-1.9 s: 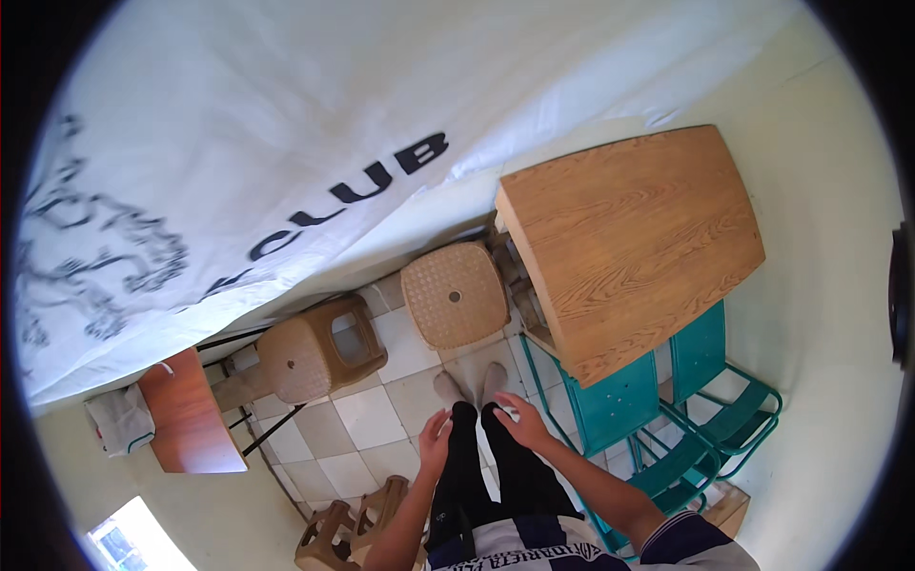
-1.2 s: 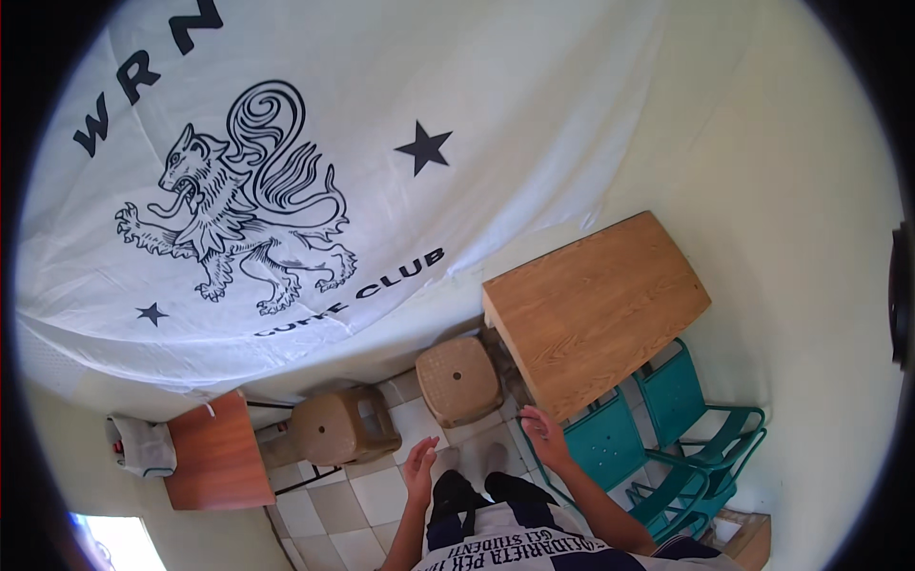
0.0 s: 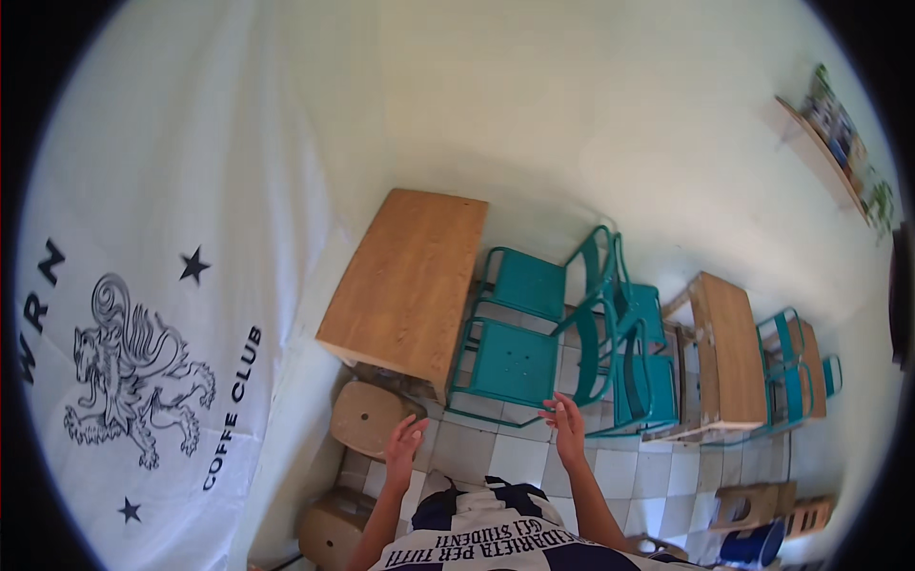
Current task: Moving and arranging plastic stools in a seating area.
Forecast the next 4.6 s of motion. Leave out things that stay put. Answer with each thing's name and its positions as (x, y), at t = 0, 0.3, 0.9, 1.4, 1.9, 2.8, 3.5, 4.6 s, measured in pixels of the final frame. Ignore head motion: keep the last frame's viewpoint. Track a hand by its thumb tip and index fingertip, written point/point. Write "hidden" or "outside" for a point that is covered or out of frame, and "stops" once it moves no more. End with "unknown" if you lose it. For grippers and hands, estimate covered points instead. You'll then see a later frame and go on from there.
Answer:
left hand: (417, 434)/(414, 418) (482, 427)/(482, 413) (607, 442)/(608, 434) (664, 442)/(664, 437) (701, 419)/(700, 417) (754, 451)/(752, 453) (770, 466)/(768, 469) (806, 433)/(802, 437)
right hand: (562, 406)/(556, 395) (626, 434)/(620, 423) (675, 498)/(673, 488) (685, 520)/(682, 512) (719, 496)/(716, 490) (740, 537)/(736, 533) (759, 538)/(756, 536) (794, 495)/(791, 495)

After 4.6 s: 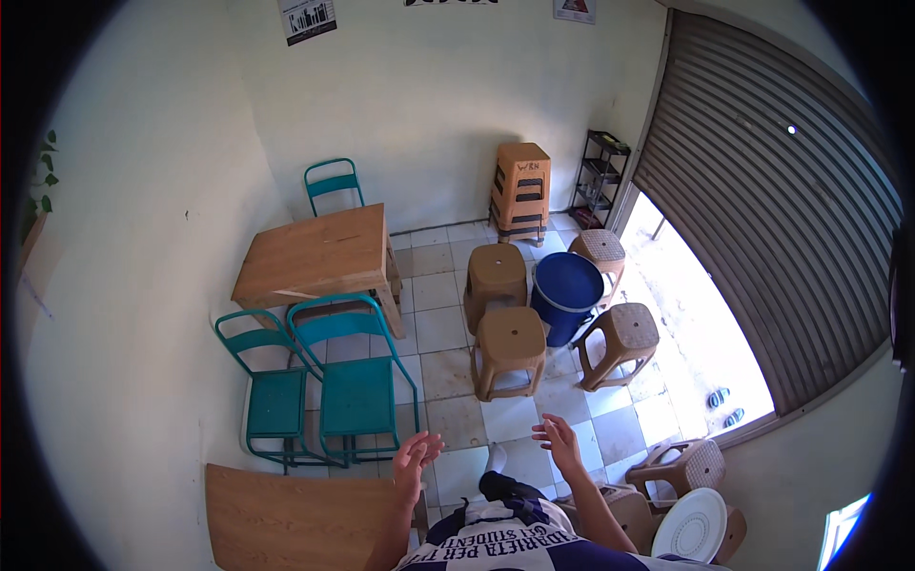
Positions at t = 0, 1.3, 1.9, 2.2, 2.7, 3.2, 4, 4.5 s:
left hand: (422, 444)/(426, 433) (408, 297)/(412, 296) (363, 255)/(367, 255) (372, 237)/(376, 239) (388, 191)/(392, 194) (396, 164)/(401, 167) unknown
right hand: (548, 422)/(542, 416) (526, 281)/(522, 282) (469, 238)/(467, 240) (463, 224)/(461, 228) (463, 191)/(461, 196) (458, 172)/(457, 176) (492, 160)/(491, 165) (521, 154)/(521, 159)

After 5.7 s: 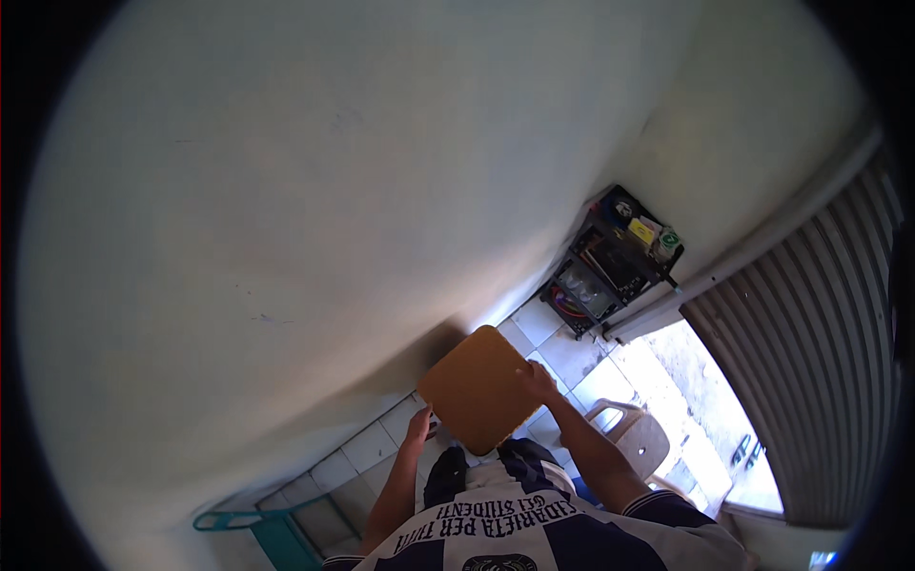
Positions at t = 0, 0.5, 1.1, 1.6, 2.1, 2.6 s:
orange woven-top plastic stool: (482, 388) (480, 394) (488, 396) (485, 418) (467, 429) (459, 439)
left hand: (429, 405)/(429, 410) (435, 405)/(437, 413) (410, 423)/(423, 412) (401, 471)/(411, 445) (406, 506)/(407, 478) (450, 535)/(431, 512)
right hand: (514, 372)/(531, 359) (504, 371)/(516, 364) (545, 350)/(534, 360) (553, 355)/(539, 366) (518, 367)/(499, 361) (477, 370)/(451, 369)

